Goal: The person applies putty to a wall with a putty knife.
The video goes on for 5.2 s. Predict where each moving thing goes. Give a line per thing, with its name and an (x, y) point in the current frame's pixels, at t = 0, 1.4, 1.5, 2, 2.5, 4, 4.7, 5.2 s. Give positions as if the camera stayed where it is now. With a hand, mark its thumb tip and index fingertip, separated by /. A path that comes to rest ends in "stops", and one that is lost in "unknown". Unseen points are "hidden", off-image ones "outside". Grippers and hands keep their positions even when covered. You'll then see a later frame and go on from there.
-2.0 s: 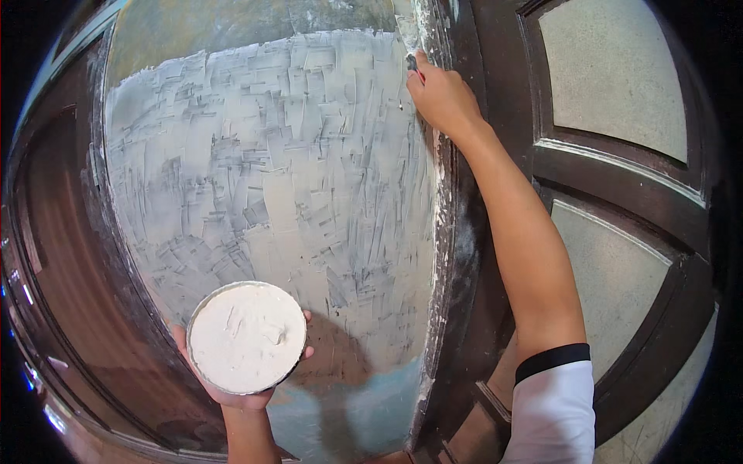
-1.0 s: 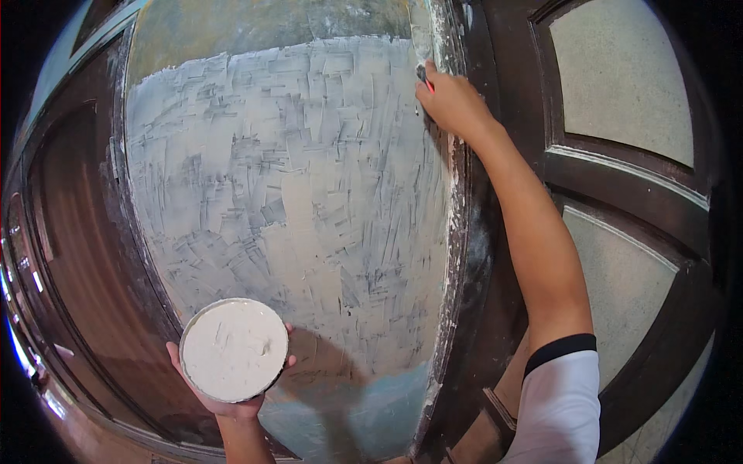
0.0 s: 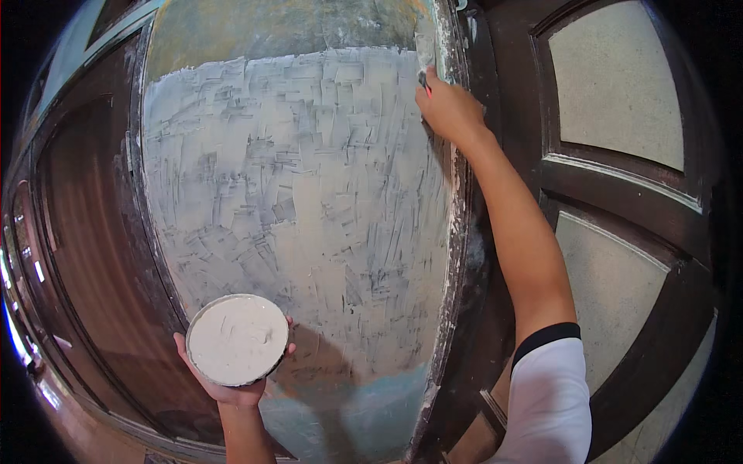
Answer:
round tub of white putty: (237, 340) (263, 317) (260, 318) (248, 308) (255, 306) (252, 275) (212, 285) (208, 287)
putty knife with black and red handle: (424, 72) (332, 309) (331, 306) (335, 280) (335, 250) (332, 209) (424, 55) (418, 72)
left hand: (175, 334)/(233, 295) (196, 314)/(258, 279) (193, 314)/(256, 278) (181, 303)/(248, 265) (184, 301)/(256, 263) (179, 260)/(255, 231) (149, 273)/(218, 240) (146, 276)/(210, 246)
right hand: (419, 90)/(430, 70) (373, 305)/(343, 298) (370, 301)/(345, 294) (364, 275)/(348, 271) (366, 240)/(348, 239) (371, 194)/(348, 215) (427, 79)/(436, 55) (419, 103)/(425, 70)

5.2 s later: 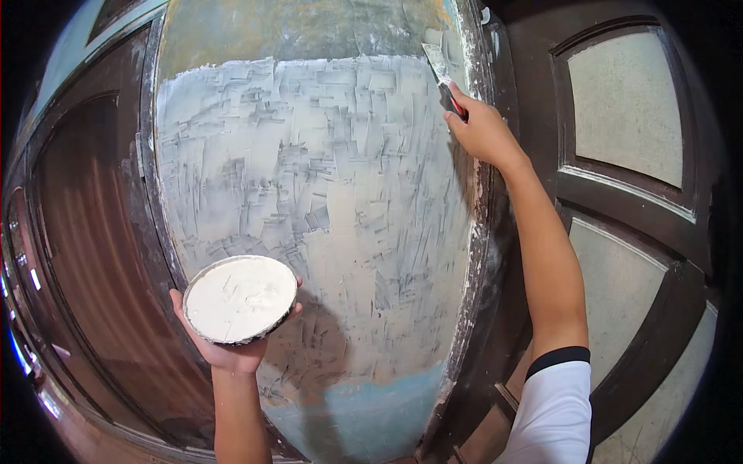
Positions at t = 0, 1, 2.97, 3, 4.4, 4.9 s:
round tub of white putty: (240, 299) (233, 311) (217, 327) (215, 330) (209, 336) (218, 335)
putty knife with black and red handle: (445, 82) (451, 100) (454, 109) (451, 109) (448, 95) (449, 86)
left hand: (171, 292)/(240, 255) (166, 302)/(235, 264) (156, 323)/(217, 285) (154, 324)/(215, 286) (147, 333)/(206, 292) (152, 333)/(211, 293)
right hand: (446, 113)/(451, 80) (453, 132)/(458, 101) (451, 137)/(458, 108) (452, 139)/(459, 110) (448, 128)/(454, 98) (445, 121)/(448, 91)

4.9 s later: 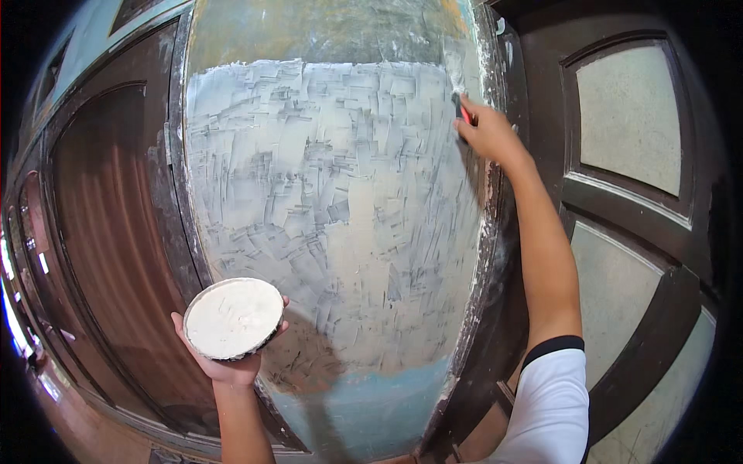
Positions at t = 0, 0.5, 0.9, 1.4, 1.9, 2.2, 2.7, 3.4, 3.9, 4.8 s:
round tub of white putty: (233, 319) (238, 323) (230, 326) (244, 356) (266, 395) (260, 407) (268, 414) (321, 427) (337, 423) (355, 424)
putty knife with black and red handle: (457, 92) (470, 98) (470, 98) (436, 272) (353, 380) (342, 392) (345, 399) (393, 427) (402, 431) (422, 408)
left hand: (169, 316)/(229, 279) (175, 316)/(237, 282) (171, 321)/(230, 289) (189, 346)/(244, 319) (216, 378)/(268, 360) (210, 392)/(259, 372) (216, 403)/(261, 381) (266, 424)/(309, 398) (278, 423)/(324, 394) (295, 421)/(346, 391)
right hand: (453, 125)/(456, 97) (468, 131)/(473, 103) (468, 135)/(476, 107) (452, 299)/(448, 276) (366, 393)/(365, 379) (354, 405)/(354, 392) (357, 411)/(356, 395) (413, 429)/(408, 415) (425, 427)/(420, 415) (447, 399)/(431, 407)

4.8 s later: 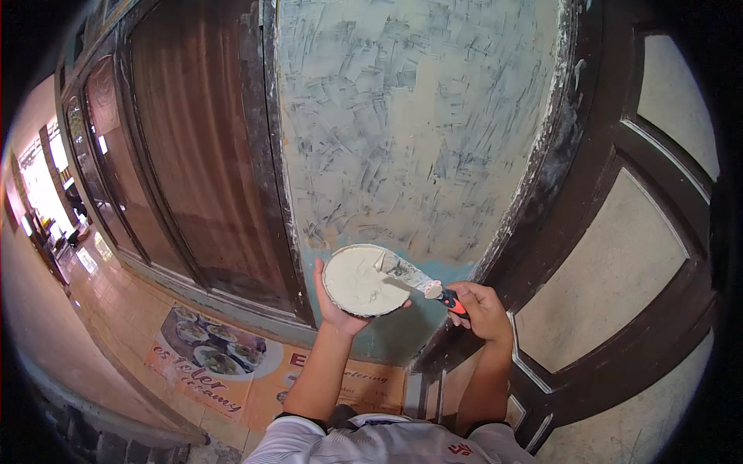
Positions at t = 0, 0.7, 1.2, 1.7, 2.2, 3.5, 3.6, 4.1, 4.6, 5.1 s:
round tub of white putty: (366, 281) (373, 244) (349, 197) (303, 178) (298, 172) (299, 184) stops
putty knife with black and red handle: (431, 289) (448, 241) (481, 155) outside outside outside outside (526, 2) (527, 16) (525, 7)
left hand: (313, 259)/(370, 244) (317, 219)/(379, 204) (296, 171)/(361, 161) (256, 158)/(312, 144) (251, 157)/(305, 140) (253, 170)/(305, 155) (252, 169)/(305, 153) (252, 170)/(303, 154) (252, 171)/(303, 155) (249, 176)/(298, 158)
right hand: (457, 288)/(439, 293) (461, 262)/(464, 243) (505, 181)/(482, 164) (531, 15)/outside (514, 14)/outside (523, 13)/(537, 0) (519, 22)/(531, 9) (519, 26)/(532, 12) (522, 39)/(534, 21) (519, 32)/(529, 12)

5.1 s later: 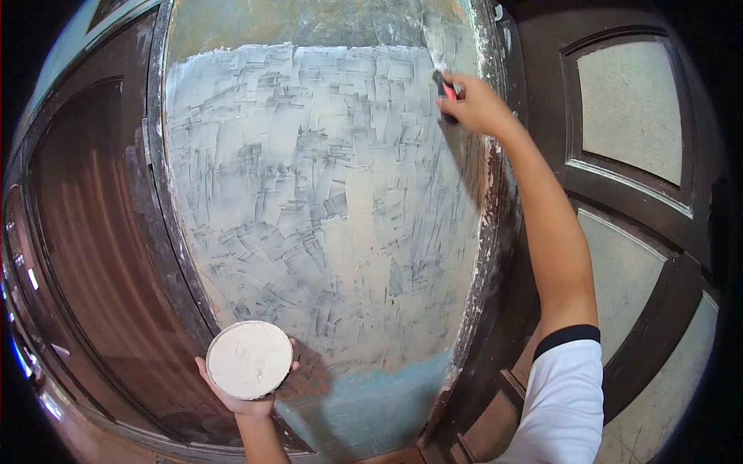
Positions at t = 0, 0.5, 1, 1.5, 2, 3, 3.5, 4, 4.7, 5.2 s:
round tub of white putty: (250, 361) (251, 362) (246, 364) (248, 364) (243, 363) (242, 370) (240, 377) (236, 378) (247, 386) (279, 403)
putty knife with black and red handle: (439, 70) (436, 78) (445, 91) (442, 96) (447, 93) (448, 100) (447, 104) (456, 115) (471, 204) (362, 388)
left hand: (194, 360)/(238, 325) (196, 358)/(243, 325) (192, 362)/(237, 327) (196, 360)/(241, 326) (189, 363)/(234, 326) (189, 372)/(229, 334) (190, 377)/(228, 342) (185, 376)/(226, 342) (194, 383)/(238, 352) (219, 389)/(273, 362)
right hand: (437, 103)/(442, 74) (438, 109)/(442, 81) (446, 120)/(450, 96) (447, 126)/(451, 99) (449, 125)/(452, 97) (451, 131)/(453, 100) (452, 135)/(455, 106) (461, 145)/(465, 119) (489, 233)/(479, 211) (380, 400)/(376, 382)

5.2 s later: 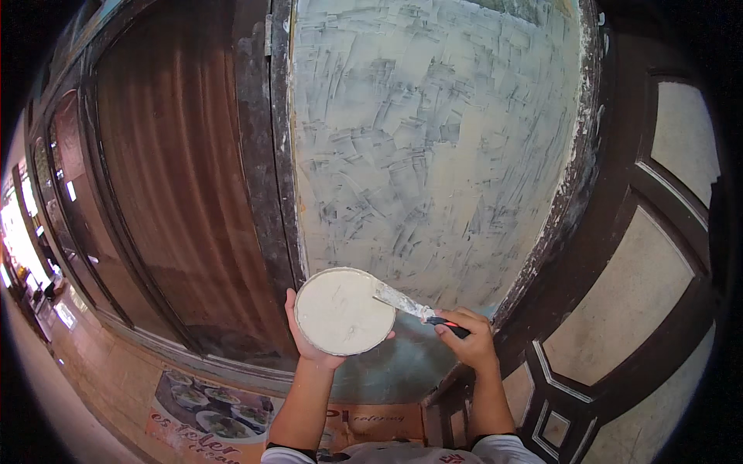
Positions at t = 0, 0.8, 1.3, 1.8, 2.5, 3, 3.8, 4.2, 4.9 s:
round tub of white putty: (345, 311) (316, 317) (316, 320) (315, 322) (315, 318) (322, 319) (335, 315) (323, 313) (321, 295)
putty knife with black and red handle: (424, 313) (390, 336) (383, 334) (386, 327) (387, 311) (392, 311) (412, 308) (485, 188) (541, 22)
left hand: (285, 288)/(350, 268) (261, 303)/(311, 281) (264, 306)/(311, 286) (261, 309)/(310, 288) (258, 302)/(311, 281) (265, 301)/(319, 281) (276, 293)/(333, 273) (267, 291)/(329, 271) (264, 279)/(320, 256)
right hand: (438, 329)/(438, 311) (417, 345)/(412, 328) (405, 347)/(399, 330) (406, 335)/(400, 321) (408, 332)/(406, 311) (421, 311)/(402, 316) (445, 299)/(422, 313) (507, 230)/(497, 198) (533, 47)/(543, 20)

